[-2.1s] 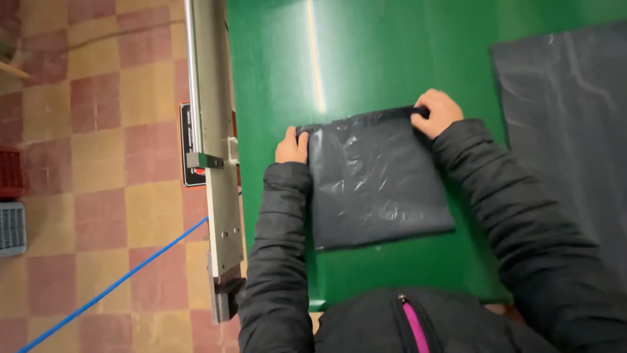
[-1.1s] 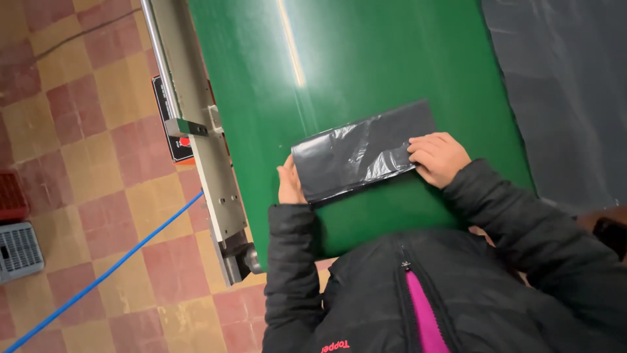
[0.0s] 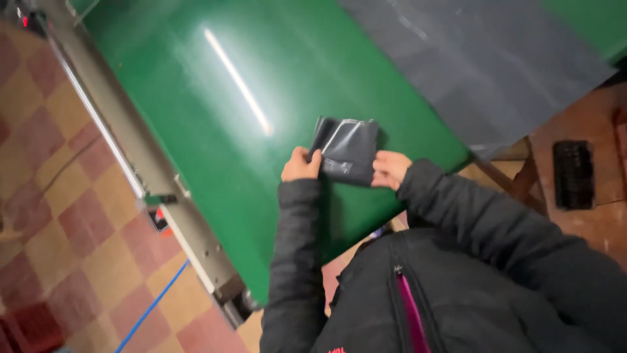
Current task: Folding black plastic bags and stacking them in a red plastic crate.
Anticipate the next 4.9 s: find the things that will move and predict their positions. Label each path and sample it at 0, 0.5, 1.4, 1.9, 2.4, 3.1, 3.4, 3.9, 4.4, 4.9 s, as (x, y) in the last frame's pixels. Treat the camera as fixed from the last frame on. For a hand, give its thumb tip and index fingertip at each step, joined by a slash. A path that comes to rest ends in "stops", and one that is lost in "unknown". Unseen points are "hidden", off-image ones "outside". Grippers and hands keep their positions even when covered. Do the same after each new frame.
black plastic bag: (347, 151) (317, 153) (317, 153) (317, 153) (317, 153) (317, 153) (317, 153) (317, 153) (341, 175) (325, 189)
black plastic bag: (480, 64) (433, 52) (421, 64) (420, 57) (431, 63) (462, 62) (464, 52) (441, 95) (328, 153) (332, 181)
left hand: (319, 152)/(306, 154) (452, 160)/(464, 129) (351, 40)/(344, 42) (412, 44)/(399, 38) (376, 78)/(370, 79) (445, 56)/(445, 76) (446, 40)/(427, 49) (417, 110)/(405, 105) (306, 153)/(288, 155) (319, 175)/(305, 167)
right hand: (374, 164)/(368, 162) (477, 163)/(467, 156) outside outside (500, 52)/(493, 49) (470, 109)/(461, 101) (491, 57)/(482, 56) (457, 92)/(457, 65) (338, 156)/(343, 134) (334, 184)/(330, 141)

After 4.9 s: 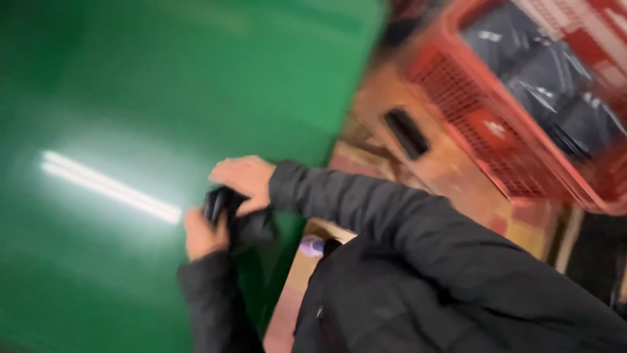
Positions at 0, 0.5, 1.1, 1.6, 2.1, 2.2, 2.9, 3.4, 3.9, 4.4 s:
black plastic bag: (240, 221) (437, 136) hidden hidden hidden hidden hidden hidden hidden hidden
black plastic bag: (235, 214) (455, 121) (506, 159) (514, 149) hidden hidden hidden hidden hidden hidden
black plastic bag: hidden hidden hidden (208, 203) (150, 294) (147, 298) (152, 269) (138, 213) (135, 213) (122, 243)
left hand: (225, 211)/(207, 209) (383, 157)/(381, 134) (388, 153)/(390, 142) (351, 183)/(348, 174) (284, 285)/(257, 282) (270, 305)/(238, 305) (222, 334)/(220, 332) (86, 233)/(84, 238) (85, 235)/(80, 241) (93, 290)/(127, 249)
right hand: (237, 216)/(210, 176) (495, 137)/(496, 125) (524, 176)/(529, 178) (486, 171)/(480, 159) unknown

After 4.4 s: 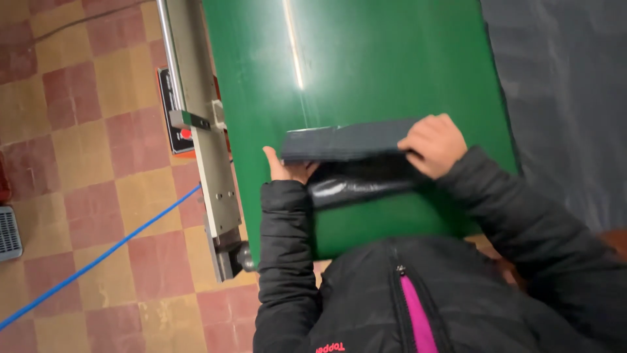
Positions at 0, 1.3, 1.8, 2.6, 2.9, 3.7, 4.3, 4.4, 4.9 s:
black plastic bag: (355, 157) (409, 165) (364, 145) stops
black plastic bag: (563, 103) (563, 103) (563, 103) (470, 103) (466, 116) (484, 110) (530, 124) (540, 125) (552, 125)
left hand: (266, 147)/(303, 139) (385, 156)/(368, 159) (530, 230)/(564, 202) (460, 49)/(453, 42) (446, 52)/(434, 47) (419, 71)/(432, 71) (518, 151)/(505, 147) (558, 132)/(536, 141) (570, 106)/(557, 95)
right hand: (409, 151)/(403, 145) (436, 188)/(426, 182) (539, 241)/(531, 221) (592, 26)/(599, 14) (558, 23)/outside (614, 101)/(613, 91) (545, 161)/(543, 141) (541, 170)/(537, 156) (584, 154)/(587, 149)

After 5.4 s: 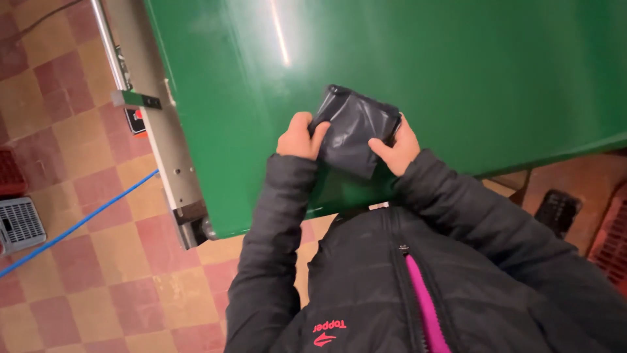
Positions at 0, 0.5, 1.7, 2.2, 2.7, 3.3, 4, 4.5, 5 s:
black plastic bag: (351, 152) (342, 143) hidden hidden hidden hidden hidden hidden hidden
black plastic bag: (355, 129) (360, 135) (619, 352) (552, 324) outside hidden hidden hidden hidden
black plastic bag: hidden hidden hidden hidden (355, 222) (270, 208) (281, 169) (295, 141) (290, 161)
left hand: (329, 124)/(312, 120) (336, 127)/(320, 120) (585, 329)/(621, 339) (532, 321)/(546, 323) (547, 345)/(564, 330) (278, 287)/(269, 269) (213, 155)/(209, 151) (220, 99)/(211, 98) (209, 137)/(247, 129)
right hand: (374, 139)/(382, 108) (369, 145)/(390, 104) (594, 350)/(601, 352) outside outside (365, 284)/(346, 256) (340, 126)/(341, 115) (311, 73)/(313, 52) (314, 124)/(308, 118)

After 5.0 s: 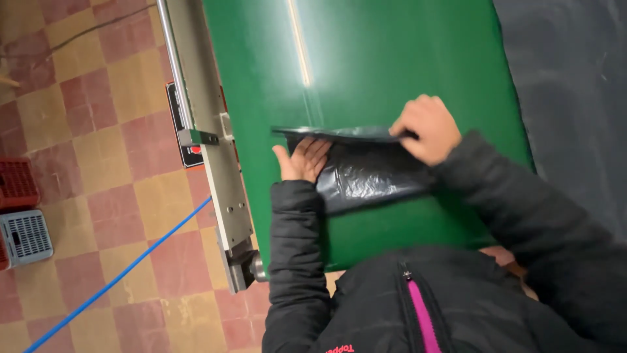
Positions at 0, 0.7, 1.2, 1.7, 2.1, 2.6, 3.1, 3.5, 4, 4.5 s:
black plastic bag: (362, 167) (365, 171) (382, 160) (389, 172) stops
black plastic bag: (568, 103) (568, 103) (568, 103) (568, 103) (591, 113) (523, 108) (519, 113) (533, 120) (556, 114) (576, 133)
left hand: (282, 143)/(314, 134) (324, 219)/(320, 215) (345, 147)/(342, 166) (464, 214)/(464, 187) (585, 226)/(607, 219) (488, 71)/(484, 66) (543, 76)/(526, 52) (458, 95)/(482, 96) (518, 165)/(526, 149) (580, 110)/(568, 124)
right hand: (403, 136)/(398, 131) (394, 220)/(377, 203) (403, 190)/(401, 176) (508, 238)/(498, 229) outside outside (587, 35)/(594, 21) outside (598, 164)/(598, 139) (586, 184)/(580, 173)

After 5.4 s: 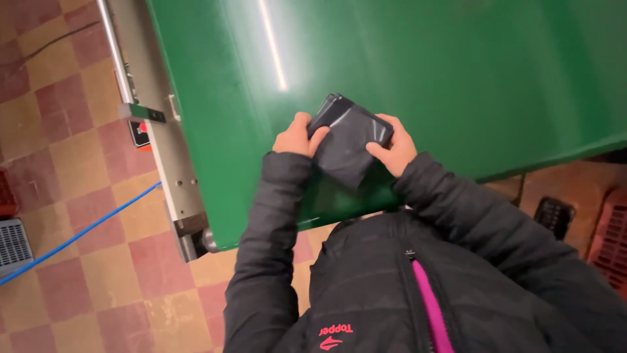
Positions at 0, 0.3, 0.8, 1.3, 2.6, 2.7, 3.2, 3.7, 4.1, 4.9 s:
black plastic bag: (345, 159) (344, 153) (372, 173) outside hidden hidden hidden hidden hidden hidden
black plastic bag: (348, 139) (340, 137) (415, 180) outside hidden hidden hidden hidden hidden hidden
black plastic bag: hidden hidden hidden hidden (247, 123) (247, 123) (226, 153) (262, 110) (272, 93) (260, 117)
left hand: (330, 130)/(312, 122) (329, 126)/(308, 110) (401, 177)/(408, 161) (467, 209)/(476, 195) (326, 223)/(314, 201) (300, 225)/(284, 203) (239, 243)/(236, 236) (208, 89)/(206, 86) (226, 85)/(217, 82) (207, 120)/(244, 106)
right hand: (370, 145)/(377, 116) (359, 137)/(371, 112) (426, 188)/(436, 155) outside unknown

